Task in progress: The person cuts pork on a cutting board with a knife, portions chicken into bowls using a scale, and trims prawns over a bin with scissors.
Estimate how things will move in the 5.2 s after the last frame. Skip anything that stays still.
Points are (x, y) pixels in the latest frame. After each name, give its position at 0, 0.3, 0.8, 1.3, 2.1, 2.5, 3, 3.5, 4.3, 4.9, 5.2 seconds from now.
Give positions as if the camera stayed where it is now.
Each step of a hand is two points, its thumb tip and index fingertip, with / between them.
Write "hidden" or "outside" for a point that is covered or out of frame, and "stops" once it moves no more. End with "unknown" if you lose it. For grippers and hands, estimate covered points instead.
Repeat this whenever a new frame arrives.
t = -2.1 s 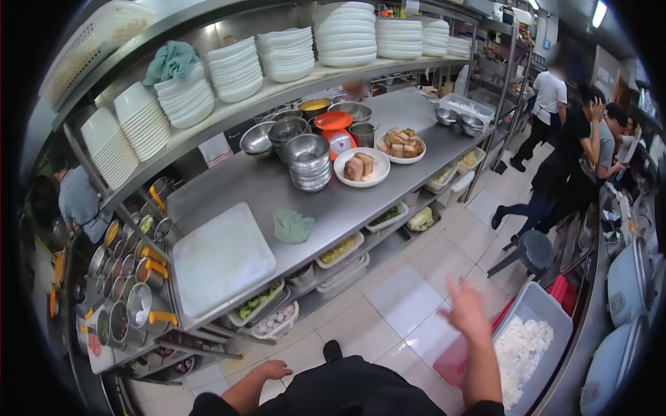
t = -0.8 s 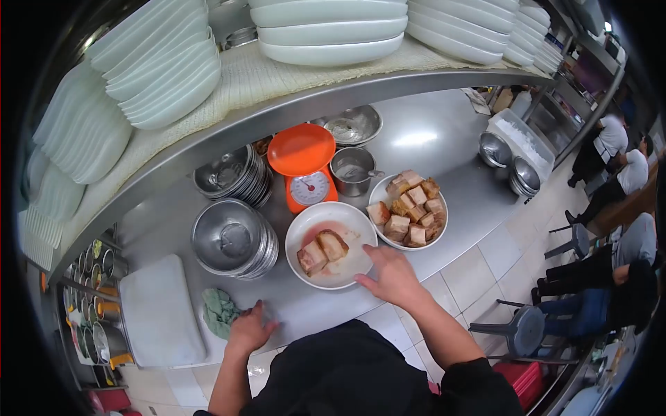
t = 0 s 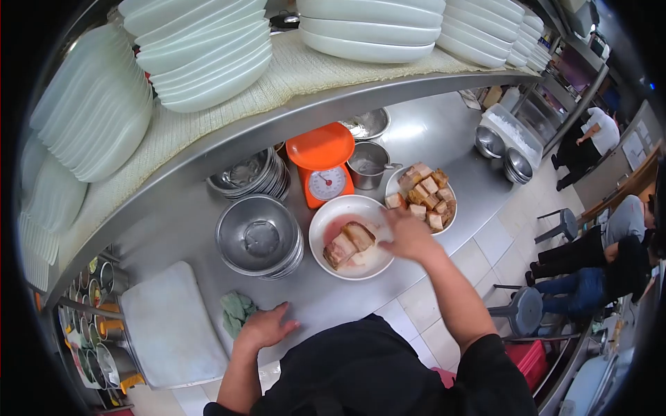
small pork belly chunk: (418, 172) (418, 172) (408, 178) (421, 154) (434, 147) (405, 174) stops
left hand: (299, 325)/(284, 306) (299, 317)/(283, 299) (304, 303)/(281, 294) (306, 294)/(282, 289) (304, 296)/(284, 290) (306, 299)/(285, 291) (306, 297)/(285, 291) (305, 297)/(283, 290) (310, 298)/(289, 291) stops
right hand: (384, 245)/(384, 208) (419, 181)/(433, 164) (410, 182)/(416, 173) (426, 143)/(420, 148) (442, 136)/(438, 141) (406, 177)/(419, 151) (433, 188)/(433, 175) (437, 187)/(433, 176) (443, 195)/(449, 187) (427, 229)/(427, 197) (374, 259)/(359, 219)

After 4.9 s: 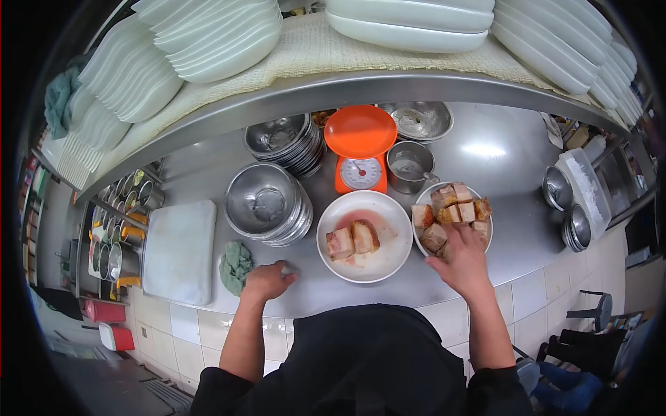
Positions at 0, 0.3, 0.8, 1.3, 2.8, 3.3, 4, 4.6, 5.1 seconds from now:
large pork belly slab: (364, 236) (361, 236) (385, 220) (380, 231) (433, 154) (446, 161) (183, 277) stops
left hand: (296, 277)/(281, 265) (293, 278)/(280, 265) (288, 278)/(274, 264) (364, 245)/(365, 212) (387, 180)/(389, 165) (280, 206)/(271, 182) (130, 256)/(126, 250) (120, 244)/(120, 243) (132, 287)/(132, 285)
right hand: (432, 260)/(447, 226) (365, 267)/(366, 221) (382, 234)/(390, 213) (385, 258)/(387, 220) (432, 169)/(446, 133) (437, 186)/(463, 142) (170, 296)/(158, 261) (172, 287)/(165, 256) (173, 289)/(170, 258)

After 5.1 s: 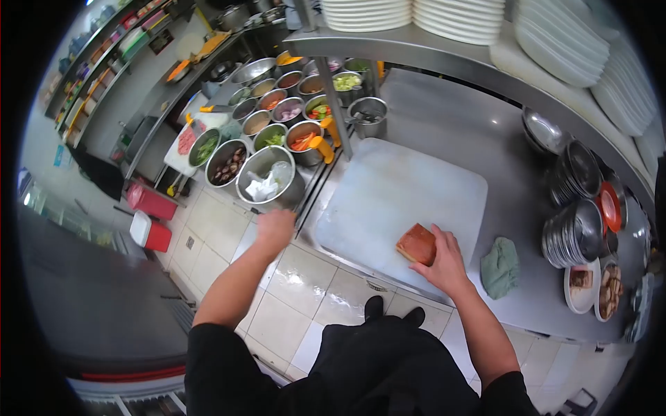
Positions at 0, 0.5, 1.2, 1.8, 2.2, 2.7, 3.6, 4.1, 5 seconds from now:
yellow-handled knife: (330, 233) (388, 253) (409, 261) (402, 271) (413, 268) (435, 253) (416, 270) (397, 269) (382, 266)
left hand: (285, 223)/(284, 220) (373, 275)/(358, 266) (390, 285)/(372, 276) (388, 296)/(372, 289) (392, 296)/(372, 288) (416, 278)/(399, 271) (397, 293)/(384, 287) (369, 299)/(352, 288) (367, 282)/(353, 274)
right hand: (416, 267)/(435, 225) (430, 254)/(437, 234) (426, 257)/(434, 239) (425, 260)/(432, 241) (433, 258)/(442, 241) (433, 259)/(439, 244) (433, 258)/(439, 243) (432, 254)/(440, 239) (415, 246)/(423, 233)

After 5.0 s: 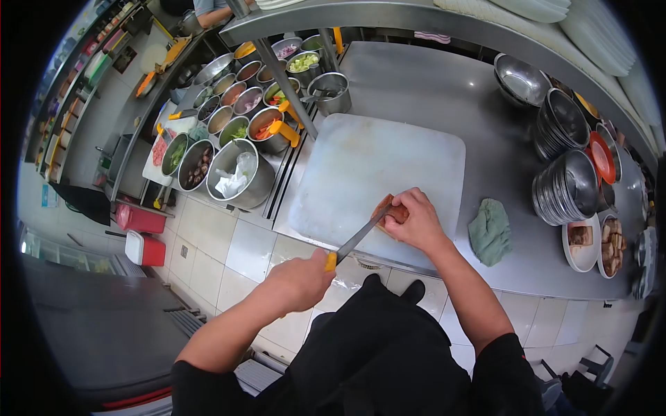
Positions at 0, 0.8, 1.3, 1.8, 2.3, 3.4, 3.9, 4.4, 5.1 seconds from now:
yellow-handled knife: (350, 245) (316, 286) (250, 229) hidden hidden hidden (265, 163) stops
steel mixing bowl: (567, 118) (567, 118) (567, 118) (567, 118) (567, 118) hidden hidden hidden (337, 144)
left hand: (341, 265)/(327, 258) (289, 312)/(277, 302) (242, 245)/(232, 246) (377, 236)/(373, 219) (403, 246)/(404, 234) unknown
right hand: (391, 219)/(398, 204) (391, 223)/(397, 198) (393, 234)/(409, 186) (560, 193)/(580, 178) (571, 198)/(575, 190) unknown

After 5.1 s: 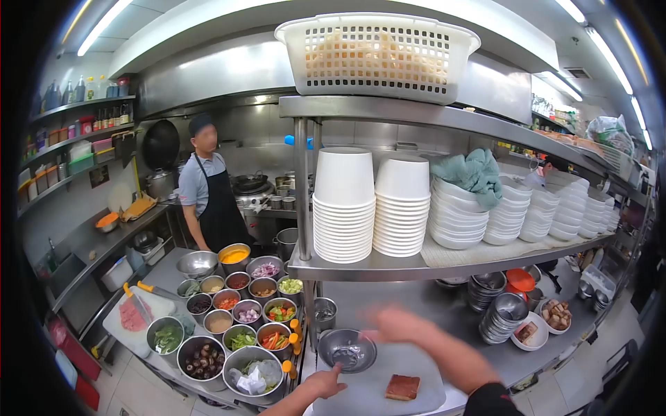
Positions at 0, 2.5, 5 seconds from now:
steel mixing bowl: (347, 350) (324, 323) (324, 323)

